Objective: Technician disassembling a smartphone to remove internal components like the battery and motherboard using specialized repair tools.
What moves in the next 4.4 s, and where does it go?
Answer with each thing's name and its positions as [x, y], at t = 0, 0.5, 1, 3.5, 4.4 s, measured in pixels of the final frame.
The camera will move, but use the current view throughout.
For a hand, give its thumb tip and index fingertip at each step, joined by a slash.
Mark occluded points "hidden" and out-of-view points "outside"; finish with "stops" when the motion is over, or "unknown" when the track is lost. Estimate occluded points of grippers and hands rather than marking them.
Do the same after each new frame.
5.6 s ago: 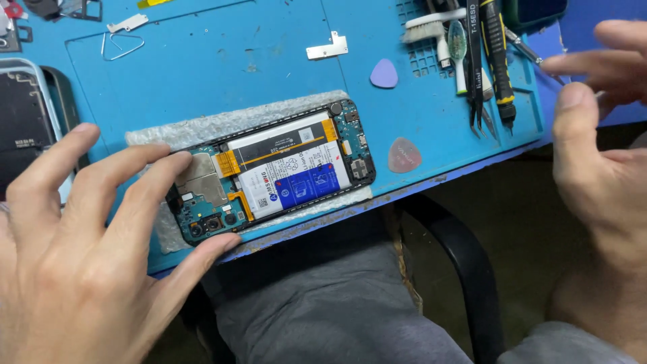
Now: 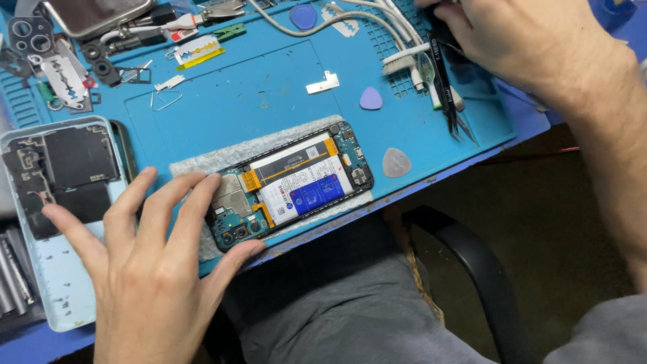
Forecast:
dark gray precision screwdriver with round cap: hidden hidden hidden [504, 120] [434, 136]
left hand: [255, 250]/[211, 181] [254, 250]/[210, 181] [255, 250]/[211, 182] [428, 19]/[462, 47] [185, 251]/[162, 235]

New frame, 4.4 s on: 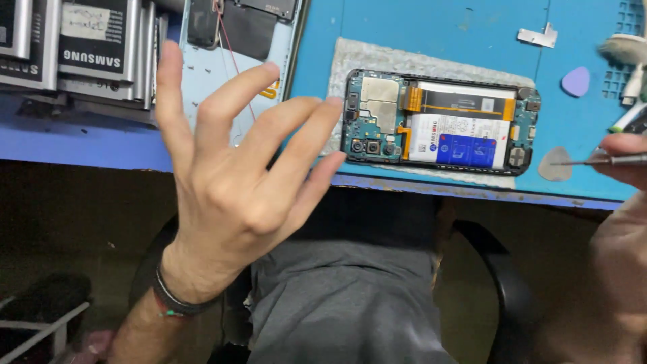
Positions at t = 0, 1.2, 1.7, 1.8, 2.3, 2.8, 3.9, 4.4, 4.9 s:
dark gray precision screwdriver with round cap: [619, 161] [452, 137] [443, 145] [441, 145] [462, 147] [458, 131] [445, 133] [454, 120] [461, 122]
left hand: [342, 135]/[329, 106] [372, 164]/[321, 65] [368, 168]/[325, 74] [368, 167]/[326, 75] [368, 177]/[322, 78] [363, 169]/[320, 82] [364, 162]/[324, 84] [364, 156]/[324, 84] [362, 155]/[324, 84]
right hand: [633, 166]/[604, 152] [448, 129]/[461, 117] [446, 170]/[472, 123] [450, 146]/[459, 116] [518, 133]/[508, 133] [487, 122]/[471, 65] [492, 116]/[473, 69] [488, 122]/[479, 55] [471, 112]/[484, 76]

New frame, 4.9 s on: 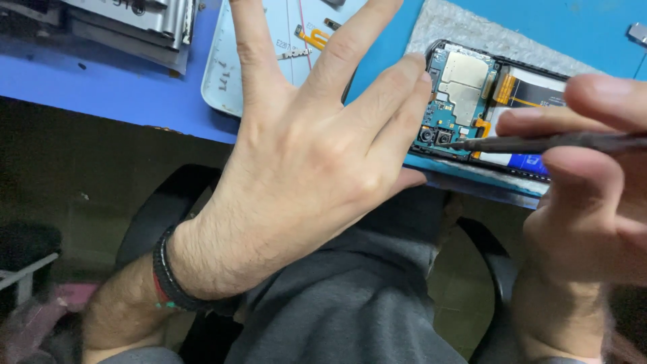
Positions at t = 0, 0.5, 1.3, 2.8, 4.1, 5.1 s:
dark gray precision screwdriver with round cap: [556, 143] [520, 165] [469, 198] [442, 181] [445, 176] [485, 195]
left hand: [419, 159]/[407, 72] [421, 151]/[413, 78] [417, 157]/[413, 73] [343, 176]/[298, 141] [323, 163]/[280, 126] [367, 93]/[339, 44]
right hand: [587, 137]/[591, 91] [625, 156]/[573, 138] [457, 143]/[447, 146] [447, 171]/[444, 150] [448, 172]/[445, 146] [447, 161]/[446, 145]

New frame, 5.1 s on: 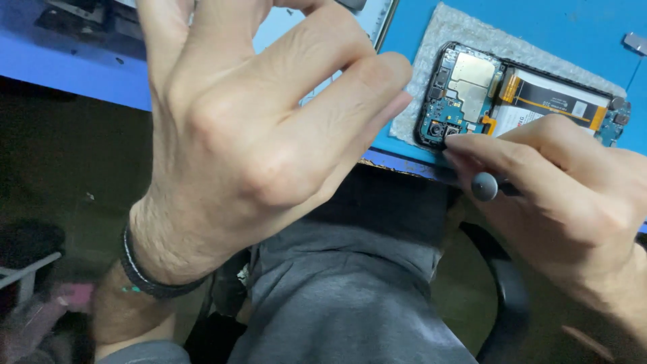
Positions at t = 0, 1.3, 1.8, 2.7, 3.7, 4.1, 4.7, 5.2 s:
dark gray precision screwdriver with round cap: [492, 187] [462, 167] [422, 78] outside [573, 203] stops
left hand: [385, 89]/[364, 43] [392, 83]/[378, 42] [354, 86]/[340, 45] [445, 161]/[477, 61] [455, 169]/[475, 57] [459, 169]/[479, 61] [461, 168]/[492, 56] [446, 180]/[479, 48]
right hand: [456, 155]/[456, 140] [462, 158]/[458, 140] [425, 97]/[409, 43] [624, 180]/[605, 162] [502, 191]/[554, 141] stops

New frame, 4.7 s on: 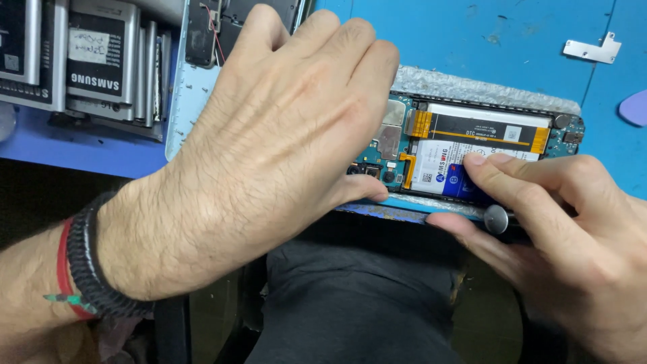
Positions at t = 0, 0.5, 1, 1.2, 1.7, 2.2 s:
dark gray precision screwdriver with round cap: [504, 221] [505, 223] [505, 234] [505, 237] [500, 237] [498, 233]
left hand: [384, 194]/[358, 92] [378, 205]/[366, 79] [373, 215]/[361, 84] [377, 221]/[360, 87] [378, 217]/[364, 82] [380, 211]/[365, 81]
right hand: [440, 214]/[479, 156] [439, 218]/[478, 157] [439, 227]/[475, 163] [440, 228]/[475, 163] [435, 225]/[470, 165] [434, 225]/[470, 165]

